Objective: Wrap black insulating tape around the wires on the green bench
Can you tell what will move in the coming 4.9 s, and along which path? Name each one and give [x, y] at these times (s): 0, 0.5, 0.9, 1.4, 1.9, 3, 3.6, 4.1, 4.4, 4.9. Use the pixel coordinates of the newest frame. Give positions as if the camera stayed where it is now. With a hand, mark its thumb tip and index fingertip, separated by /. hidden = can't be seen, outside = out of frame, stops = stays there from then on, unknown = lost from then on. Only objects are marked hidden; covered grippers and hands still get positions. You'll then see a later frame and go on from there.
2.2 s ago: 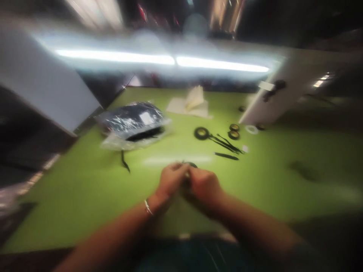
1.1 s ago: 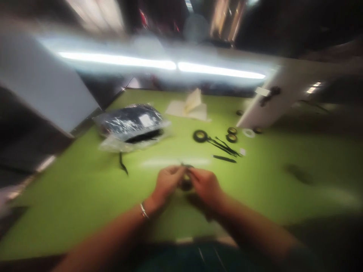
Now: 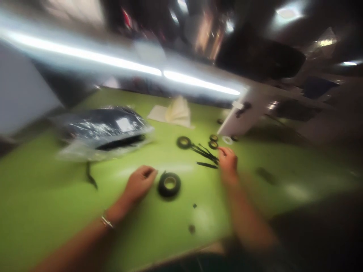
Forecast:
large black tape roll: [169, 185] [169, 185] [169, 185] [169, 185] [169, 185] [169, 185] [169, 185] [169, 183] [167, 186] [174, 173]
thin looped black wire: hidden hidden hidden hidden hidden [148, 165] [150, 170] [152, 171] [153, 172] [142, 182]
taped black wire: [216, 157] [204, 153] [211, 148] [203, 151] hidden hidden hidden hidden hidden hidden
left hand: [157, 171]/[155, 175] [159, 172]/[158, 177] [158, 170]/[156, 176] [152, 168]/[153, 173] [131, 146]/[134, 148] [145, 165]/[143, 154] [154, 169]/[156, 174] [163, 174]/[160, 181] [162, 174]/[160, 180] [151, 169]/[156, 165]
right hand: [220, 150]/[216, 148] [205, 156]/[203, 157] [213, 150]/[211, 148] [208, 154]/[203, 154] [183, 163]/[176, 164] [168, 171]/[167, 173] [171, 178]/[177, 178] [170, 178]/[170, 173] [167, 180]/[168, 183] [172, 175]/[174, 176]

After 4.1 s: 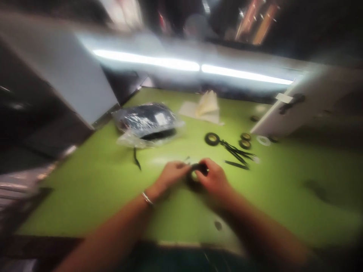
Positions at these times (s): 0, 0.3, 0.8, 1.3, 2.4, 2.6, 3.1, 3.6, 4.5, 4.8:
large black tape roll: [197, 175] [196, 178] [203, 167] [201, 171] [195, 181] [198, 182] [194, 182] [194, 182] [195, 182] [198, 181]
thin looped black wire: [183, 162] [183, 163] [175, 171] [180, 175] [189, 168] [191, 168] [190, 169] [191, 169] [191, 168] [193, 167]
left hand: [192, 166]/[189, 172] [192, 166]/[189, 172] [182, 160]/[187, 157] [192, 168]/[190, 156] [192, 166]/[193, 170] [195, 170]/[196, 170] [196, 171]/[193, 174] [194, 172]/[195, 173] [191, 164]/[186, 179] [194, 168]/[193, 175]
right hand: [198, 171]/[198, 166] [196, 172]/[196, 176] [201, 169]/[203, 170] [196, 172]/[201, 175] [199, 170]/[200, 170] [198, 169]/[198, 170] [198, 169]/[197, 170] [199, 168]/[198, 171] [199, 170]/[196, 168] [205, 163]/[201, 158]

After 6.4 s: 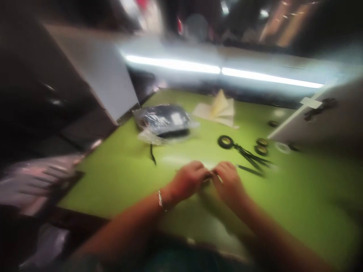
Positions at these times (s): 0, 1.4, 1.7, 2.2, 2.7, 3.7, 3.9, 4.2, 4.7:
large black tape roll: [206, 181] [207, 189] [205, 191] [204, 192] [205, 189] [204, 185] [205, 184] [204, 186] [203, 187]
thin looped black wire: [203, 173] [196, 178] [194, 179] [193, 181] [196, 175] [196, 162] [197, 162] [199, 164] [193, 167]
long black wire bundle: [153, 154] [150, 149] [137, 170] [138, 171] [155, 194] stops
left hand: [208, 174]/[207, 177] [155, 153]/[152, 157] [140, 171]/[137, 172] [140, 171]/[136, 171] [146, 157]/[145, 158] [207, 167]/[207, 169] [207, 168]/[207, 170] [208, 170]/[206, 172] [207, 168]/[206, 173]
right hand: [213, 172]/[213, 178] [210, 181]/[210, 185] [211, 182]/[212, 186] [210, 183]/[210, 186] [211, 177]/[211, 181] [224, 158]/[219, 158] [213, 167]/[211, 170] [213, 169]/[212, 175] [212, 170]/[211, 174]

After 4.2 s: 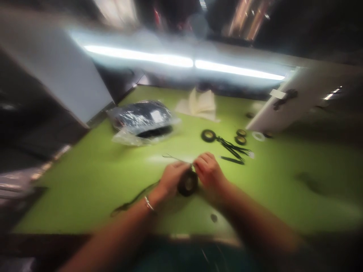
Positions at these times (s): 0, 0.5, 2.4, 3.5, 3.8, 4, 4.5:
large black tape roll: [188, 182] [186, 182] [184, 181] [193, 168] [195, 171] [196, 171] [192, 183]
long black wire bundle: [136, 199] [136, 199] [136, 199] [113, 169] [111, 173] stops
left hand: [191, 165]/[190, 168] [189, 164]/[189, 169] [193, 165]/[193, 168] [131, 159]/[131, 160] [194, 170]/[194, 163] [200, 165]/[202, 159] [198, 166]/[198, 166]

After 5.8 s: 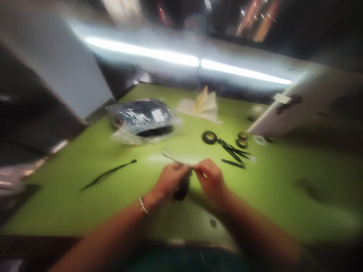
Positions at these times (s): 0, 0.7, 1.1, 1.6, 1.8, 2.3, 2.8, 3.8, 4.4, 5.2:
large black tape roll: [181, 187] [185, 187] [187, 188] [185, 185] [189, 185] [191, 185] [191, 183] [184, 171] [194, 182] [189, 180]
thin looped black wire: [181, 164] [179, 167] [179, 165] [179, 163] [179, 163] [181, 164] [183, 162] [191, 172] [194, 167] [192, 168]
left hand: [190, 165]/[191, 171] [197, 171]/[196, 173] [194, 168]/[195, 170] [191, 167]/[191, 172] [191, 167]/[191, 174] [196, 171]/[195, 172] [192, 168]/[195, 165] [194, 175]/[195, 173] [196, 172]/[196, 167] [194, 175]/[194, 177]
right hand: [197, 169]/[192, 171] [197, 169]/[196, 174] [199, 168]/[196, 173] [195, 170]/[194, 174] [196, 171]/[195, 176] [197, 170]/[195, 173] [199, 168]/[197, 172] [196, 171]/[194, 178] [202, 167]/[200, 171] [201, 170]/[197, 175]

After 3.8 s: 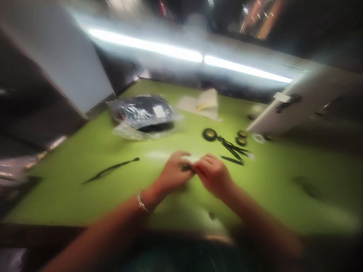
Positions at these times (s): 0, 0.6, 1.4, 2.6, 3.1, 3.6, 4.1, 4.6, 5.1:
large black tape roll: [185, 165] [194, 176] [190, 174] [195, 176] [188, 177] [190, 180] [191, 179] [191, 176] [188, 180]
left hand: [194, 170]/[196, 168] [197, 166]/[197, 162] [195, 169]/[194, 172] [193, 170]/[196, 169] [191, 169]/[191, 173] [195, 172]/[194, 174] [193, 167]/[192, 173] [190, 167]/[194, 168] [189, 169]/[193, 172]
right hand: [197, 166]/[195, 172] [203, 161]/[200, 165] [202, 165]/[198, 169] [200, 165]/[200, 172] [199, 165]/[196, 170] [199, 168]/[194, 169] [200, 166]/[194, 167] [197, 165]/[200, 172] [201, 166]/[199, 172]

